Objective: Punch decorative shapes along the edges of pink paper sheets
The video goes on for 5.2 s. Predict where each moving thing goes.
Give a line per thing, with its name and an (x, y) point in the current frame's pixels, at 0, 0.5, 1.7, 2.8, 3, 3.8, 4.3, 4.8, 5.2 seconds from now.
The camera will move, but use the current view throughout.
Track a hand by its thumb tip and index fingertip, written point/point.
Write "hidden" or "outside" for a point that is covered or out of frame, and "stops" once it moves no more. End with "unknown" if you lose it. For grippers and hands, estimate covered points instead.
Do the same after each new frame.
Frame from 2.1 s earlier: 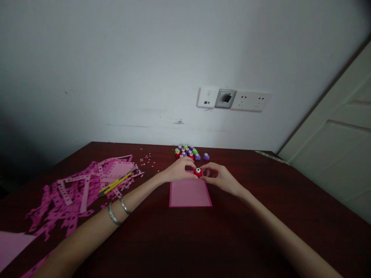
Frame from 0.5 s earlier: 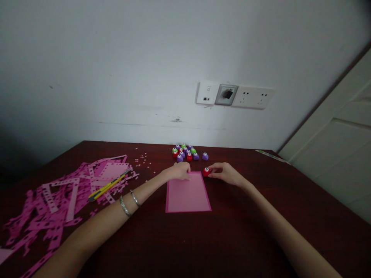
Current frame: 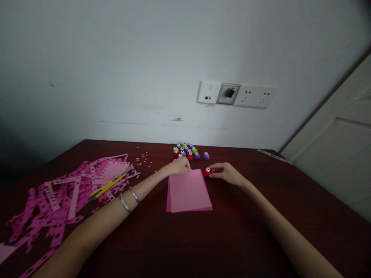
left hand: (188, 171)/(189, 175) (188, 170)/(190, 175) (189, 172)/(191, 177) (189, 173)/(191, 177) (190, 173)/(190, 177) (198, 196)/(188, 175) (201, 200)/(193, 179) stops

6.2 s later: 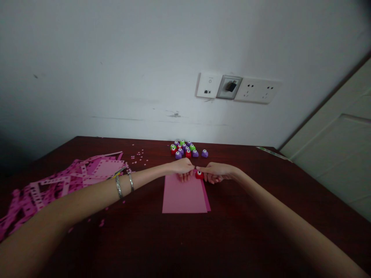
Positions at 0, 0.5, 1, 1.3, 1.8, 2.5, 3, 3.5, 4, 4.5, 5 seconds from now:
left hand: (194, 169)/(192, 178) (195, 167)/(192, 178) (193, 167)/(190, 175) (192, 167)/(189, 178) (192, 169)/(190, 178) (195, 166)/(190, 176) (203, 171)/(193, 177) (205, 174)/(193, 182) (203, 174)/(192, 181) (204, 174)/(193, 180) (200, 177)/(191, 181)
right hand: (195, 166)/(208, 183) (195, 169)/(209, 183) (196, 168)/(207, 182) (195, 172)/(207, 182) (195, 172)/(207, 182) (195, 172)/(206, 182) (196, 174)/(205, 182) (196, 175)/(205, 180) (197, 176)/(204, 179) (195, 175)/(204, 179) (192, 174)/(205, 179)

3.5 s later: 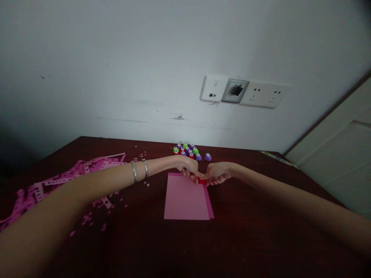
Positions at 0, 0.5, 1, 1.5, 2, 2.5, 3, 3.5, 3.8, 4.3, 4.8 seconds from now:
left hand: (209, 180)/(197, 187) (206, 180)/(195, 186) (208, 179)/(196, 185) (203, 182)/(194, 185) (206, 181)/(194, 186) (208, 179)/(194, 186) (206, 178)/(195, 188) (203, 178)/(196, 188) (202, 179)/(196, 187) (201, 182)/(195, 186) (200, 182)/(196, 185)

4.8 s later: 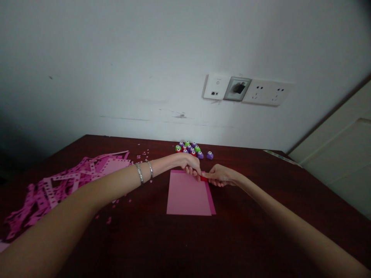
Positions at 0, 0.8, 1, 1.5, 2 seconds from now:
left hand: (202, 178)/(198, 181) (200, 177)/(199, 180) (201, 176)/(199, 181) (199, 178)/(197, 180) (200, 173)/(192, 168)

